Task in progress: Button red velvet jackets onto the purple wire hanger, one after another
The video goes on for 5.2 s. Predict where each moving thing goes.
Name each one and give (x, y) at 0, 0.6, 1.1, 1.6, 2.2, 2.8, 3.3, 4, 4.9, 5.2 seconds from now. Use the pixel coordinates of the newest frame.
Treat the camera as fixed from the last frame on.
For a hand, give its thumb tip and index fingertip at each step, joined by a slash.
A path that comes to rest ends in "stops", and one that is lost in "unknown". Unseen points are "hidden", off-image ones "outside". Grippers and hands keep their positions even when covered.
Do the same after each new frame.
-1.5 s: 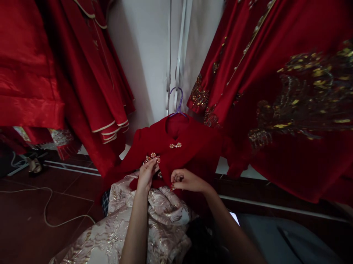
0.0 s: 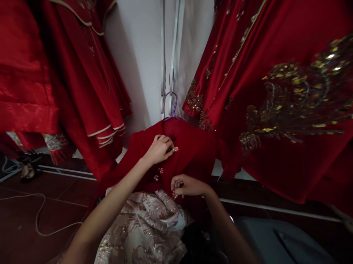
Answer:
red velvet jacket: (174, 156) (174, 157) (170, 158) (167, 158) (167, 138) (128, 176) (136, 181) stops
pink brocade dress: (145, 226) (145, 226) (145, 226) (145, 226) (145, 226) (159, 205) (161, 205) (158, 207) (162, 209) (161, 209)
left hand: (174, 151)/(174, 150) (175, 151)/(175, 150) (173, 150)/(173, 150) (155, 142)/(160, 129) (132, 137)/(134, 130) (125, 168)/(129, 165) (140, 135)/(141, 130) (131, 148)/(130, 150) (168, 151)/(170, 153) (166, 153)/(169, 155)
right hand: (176, 194)/(173, 193) (177, 194)/(174, 193) (177, 192)/(174, 191) (172, 136)/(173, 131) (190, 136)/(194, 142) (205, 140)/(205, 146) (206, 137)/(204, 137) unknown

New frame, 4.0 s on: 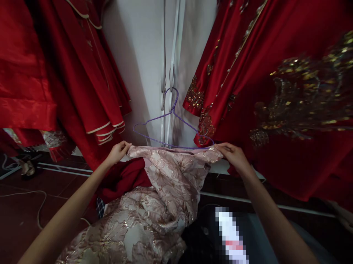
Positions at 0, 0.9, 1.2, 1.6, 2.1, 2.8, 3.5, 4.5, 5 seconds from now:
red velvet jacket: (127, 178) (127, 178) (127, 178) (127, 178) (127, 178) (127, 178) (131, 178) (147, 158) (140, 155)
pink brocade dress: (159, 203) (163, 206) (162, 206) (161, 206) (162, 205) (163, 203) (161, 204) (164, 207) (156, 212)
left hand: (132, 145)/(131, 148) (169, 148)/(172, 150) (167, 150)/(170, 152) (170, 152)/(174, 155) (150, 145)/(151, 144) (137, 141)/(135, 137) (132, 156)/(132, 156) (163, 123)/(159, 125) (150, 132)/(152, 131)

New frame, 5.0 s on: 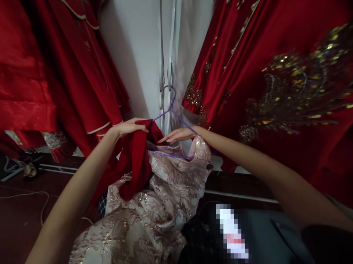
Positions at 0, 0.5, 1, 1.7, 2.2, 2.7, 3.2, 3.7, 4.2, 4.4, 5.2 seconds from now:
red velvet jacket: (138, 153) (150, 142) (150, 139) (170, 139) (171, 140) (170, 147) (169, 146) (170, 146) (170, 145) (171, 146) (170, 151)
left hand: (148, 130)/(151, 129) (150, 129)/(146, 130) (150, 132)/(147, 133) (155, 136)/(153, 135) (162, 148)/(161, 142) (163, 153)/(164, 147) (166, 155)/(168, 153) (169, 154)/(168, 154) (171, 154)/(171, 155) (167, 155)/(169, 151) (151, 159)/(149, 157)
right hand: (169, 142)/(164, 144) (191, 122)/(189, 116) (227, 135)/(223, 129) (171, 142)/(174, 147) (174, 147)/(176, 144) (171, 154)/(171, 148) (172, 152)/(170, 147) (172, 152)/(171, 143) (173, 152)/(170, 144) (175, 160)/(177, 145) (176, 169)/(174, 156)

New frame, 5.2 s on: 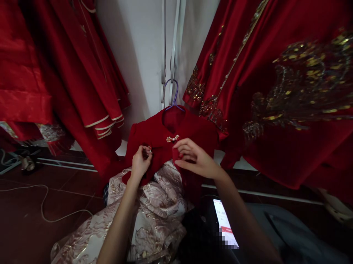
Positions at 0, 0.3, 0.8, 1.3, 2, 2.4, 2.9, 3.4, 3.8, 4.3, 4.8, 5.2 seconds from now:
left hand: (151, 154)/(149, 151) (152, 153)/(150, 150) (153, 155)/(152, 151) (152, 153)/(152, 150) (153, 153)/(153, 151) (152, 171)/(145, 163) (164, 177)/(158, 170) (156, 172)/(153, 169) (158, 175)/(155, 172) (159, 174)/(155, 169) (160, 171)/(157, 166) (159, 170)/(157, 167)
right hand: (177, 163)/(176, 150) (157, 156)/(156, 149) (156, 153)/(154, 151) (157, 151)/(154, 150) (158, 150)/(154, 149) (174, 162)/(169, 162) (175, 179)/(173, 174) (174, 164)/(177, 162) (159, 170)/(160, 168) (161, 172)/(161, 167) (163, 170)/(162, 165) (162, 168)/(161, 165)

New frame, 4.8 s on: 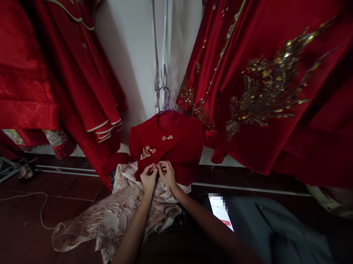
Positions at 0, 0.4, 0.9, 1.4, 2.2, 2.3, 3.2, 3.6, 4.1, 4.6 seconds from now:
left hand: (156, 169)/(154, 164) (156, 168)/(154, 165) (155, 169)/(154, 166) (154, 169)/(154, 167) (157, 169)/(156, 168) (157, 170)/(155, 168) (158, 174)/(155, 172) (158, 174)/(156, 172) (158, 174)/(156, 173) (150, 151)/(150, 153)
right hand: (160, 167)/(159, 163) (158, 166)/(157, 163) (159, 165)/(157, 163) (158, 165)/(158, 164) (163, 167)/(162, 166) (162, 168)/(162, 167) (162, 173)/(161, 168) (163, 173)/(161, 170) (164, 174)/(162, 171) (166, 173)/(164, 173)

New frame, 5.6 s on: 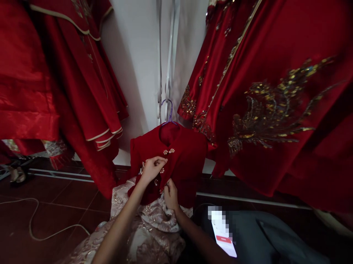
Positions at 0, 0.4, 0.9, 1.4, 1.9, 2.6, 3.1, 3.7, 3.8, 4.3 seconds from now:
red velvet jacket: (169, 161) (170, 162) (168, 161) (163, 144) (132, 165) (120, 174) stops
pink brocade dress: (146, 225) (146, 225) (146, 225) (146, 225) (146, 225) (143, 199) (142, 205) (148, 205) (146, 205) (143, 206)
left hand: (166, 161)/(166, 163) (171, 153)/(170, 151) (169, 151)/(171, 150) (139, 146)/(138, 132) (127, 146)/(129, 146) (140, 136)/(142, 138) (135, 151)/(136, 153) (167, 161)/(170, 161) (166, 162)/(169, 161) (162, 162)/(166, 162)
right hand: (167, 187)/(165, 187) (166, 187)/(165, 187) (172, 175)/(171, 175) (170, 138)/(185, 135) (187, 141)/(196, 143) (197, 137)/(196, 137) (205, 154)/(205, 153) (212, 139)/(211, 137) (217, 139)/(216, 137) (219, 140)/(219, 139)

